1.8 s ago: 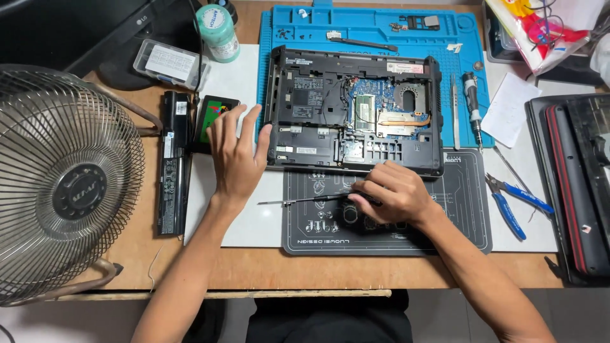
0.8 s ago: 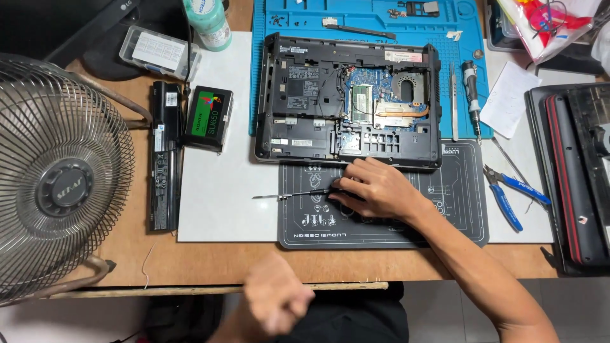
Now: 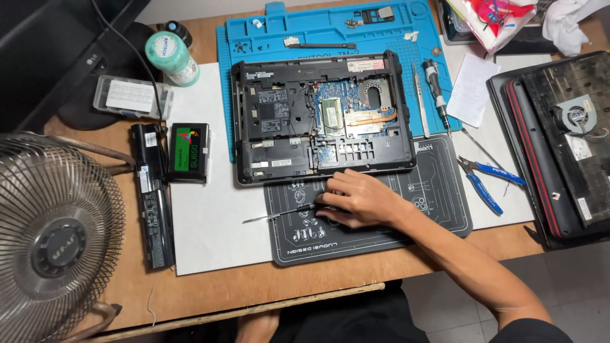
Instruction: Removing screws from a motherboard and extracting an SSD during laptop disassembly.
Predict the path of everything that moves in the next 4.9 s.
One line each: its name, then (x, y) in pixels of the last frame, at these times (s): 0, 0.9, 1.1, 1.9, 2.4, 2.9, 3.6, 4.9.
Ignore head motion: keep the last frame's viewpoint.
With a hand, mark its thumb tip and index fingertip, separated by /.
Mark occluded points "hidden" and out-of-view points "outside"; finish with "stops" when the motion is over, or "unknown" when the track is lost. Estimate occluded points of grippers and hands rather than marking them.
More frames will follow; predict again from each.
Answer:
grey and black precision screwdriver: (436, 91) (436, 91) (434, 79) (443, 103) (396, 115) (393, 108) stops
left hand: (304, 311)/(296, 291) (354, 222)/(326, 233) (379, 118)/(353, 131) (368, 100)/(366, 103) (360, 114)/(367, 114) (377, 131)/(382, 132) (387, 148)/(391, 120) (389, 141)/(384, 127)
right hand: (319, 212)/(325, 202) (360, 148)/(365, 152) (439, 83)/(442, 72) (425, 106)/(494, 84) (382, 126)/(419, 98) (381, 119)/(402, 105) (388, 120)/(418, 107) (382, 127)/(414, 92)

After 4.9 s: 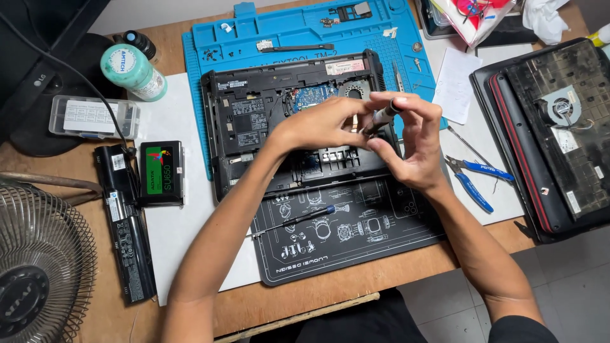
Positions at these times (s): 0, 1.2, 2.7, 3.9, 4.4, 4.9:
grey and black precision screwdriver: (381, 117) (442, 95) (398, 139) (383, 156) (373, 156) (387, 161)
left hand: (376, 151)/(369, 135) (358, 131)/(349, 128) (365, 147)/(370, 149) (358, 175)/(360, 166) (366, 177)/(370, 171) (376, 179)/(380, 156)
right hand: (368, 138)/(399, 101) (442, 99)/(483, 58) (384, 151)/(440, 114) (368, 164)/(403, 152) (374, 169)/(384, 153) (373, 180)/(403, 157)

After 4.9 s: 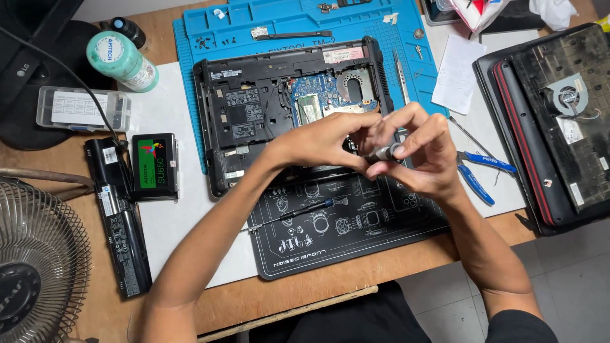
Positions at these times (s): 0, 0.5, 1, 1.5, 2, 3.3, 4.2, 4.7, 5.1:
grey and black precision screwdriver: (386, 153) (386, 139) (384, 146) (381, 133) (433, 105) (446, 141) (484, 134) (496, 131) (456, 139)
left hand: (375, 172)/(380, 148) (377, 176)/(381, 164) (378, 176)/(378, 154) (349, 178)/(352, 145) (298, 72)/(304, 72) (405, 144)/(411, 145) (395, 162)/(401, 150) (405, 148)/(403, 153) (389, 176)/(389, 174)
right hand: (372, 173)/(403, 149) (387, 147)/(405, 137) (378, 159)/(406, 137) (381, 139)/(404, 106) (434, 103)/(481, 96) (438, 146)/(476, 128) (475, 133)/(538, 129) (508, 126)/(570, 118) (446, 144)/(492, 128)

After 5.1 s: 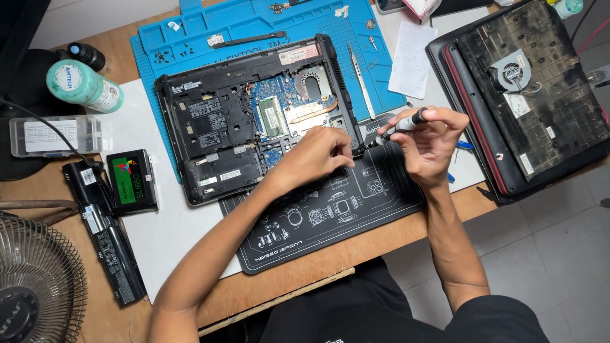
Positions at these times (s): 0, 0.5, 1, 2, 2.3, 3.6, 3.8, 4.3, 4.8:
grey and black precision screwdriver: (400, 127) (389, 137) (387, 139) (386, 145) (384, 142) (385, 139) (384, 140) (412, 124) (414, 120)
left hand: (350, 165)/(350, 164) (353, 184)/(336, 182) (378, 151)/(376, 143) (383, 162)/(381, 145) (377, 155)/(375, 140) (353, 162)/(353, 142) (352, 160)/(355, 141) (358, 151)/(348, 150) (189, 50)/(192, 54)
right hand: (392, 131)/(429, 113) (378, 144)/(411, 128) (369, 152)/(403, 131) (382, 150)/(405, 138) (375, 153)/(403, 135) (380, 152)/(411, 131) (386, 154)/(411, 130) (415, 131)/(452, 111) (424, 123)/(463, 106)

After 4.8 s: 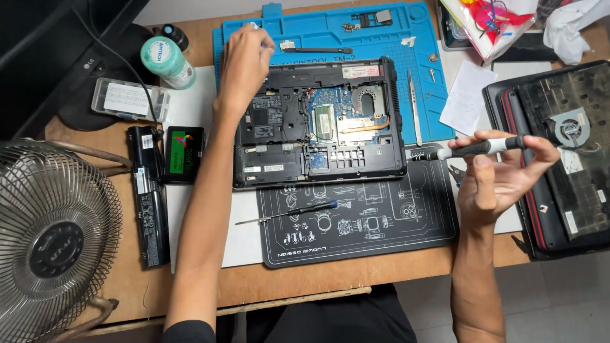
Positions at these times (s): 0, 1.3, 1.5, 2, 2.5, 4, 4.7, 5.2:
grey and black precision screwdriver: (472, 150) (229, 177) (228, 177) (212, 174) (204, 167) (208, 170) (198, 173) (197, 177)
left hand: (267, 49)/(270, 53) (225, 180)/(232, 177) (228, 188)/(232, 182) (223, 186)/(225, 179) (230, 185)/(232, 173) (232, 190)/(225, 173) (234, 194)/(222, 178) (233, 193)/(221, 179)
right hand: (481, 154)/(526, 145) (239, 184)/(241, 170) (236, 185)/(236, 170) (221, 180)/(215, 166) (215, 175)/(211, 163) (206, 188)/(211, 173) (209, 187)/(200, 175) (203, 197)/(193, 176)

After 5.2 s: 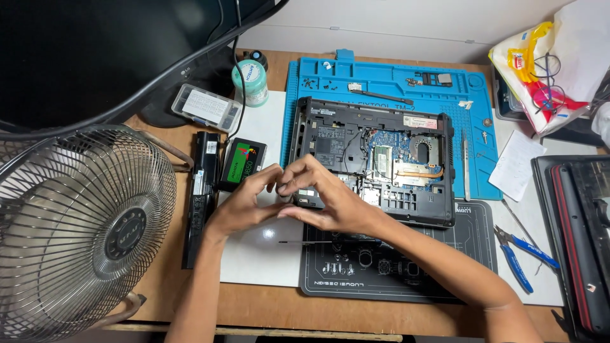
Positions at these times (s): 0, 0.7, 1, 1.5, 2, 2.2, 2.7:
grey and black precision screwdriver: (284, 191) (294, 178) (301, 168) (435, 69) (467, 63) (460, 79) (462, 156)
left hand: (295, 213)/(288, 197) (295, 206)/(290, 202) (295, 193)/(295, 191) (325, 108)/(323, 108) (337, 81)/(330, 81) (308, 92)/(305, 95) (306, 100)/(303, 102)
right hand: (283, 212)/(284, 190) (299, 187)/(297, 164) (306, 178)/(310, 153) (429, 73)/(485, 44) (458, 65)/(504, 21) (460, 91)/(457, 50) (442, 152)/(461, 168)

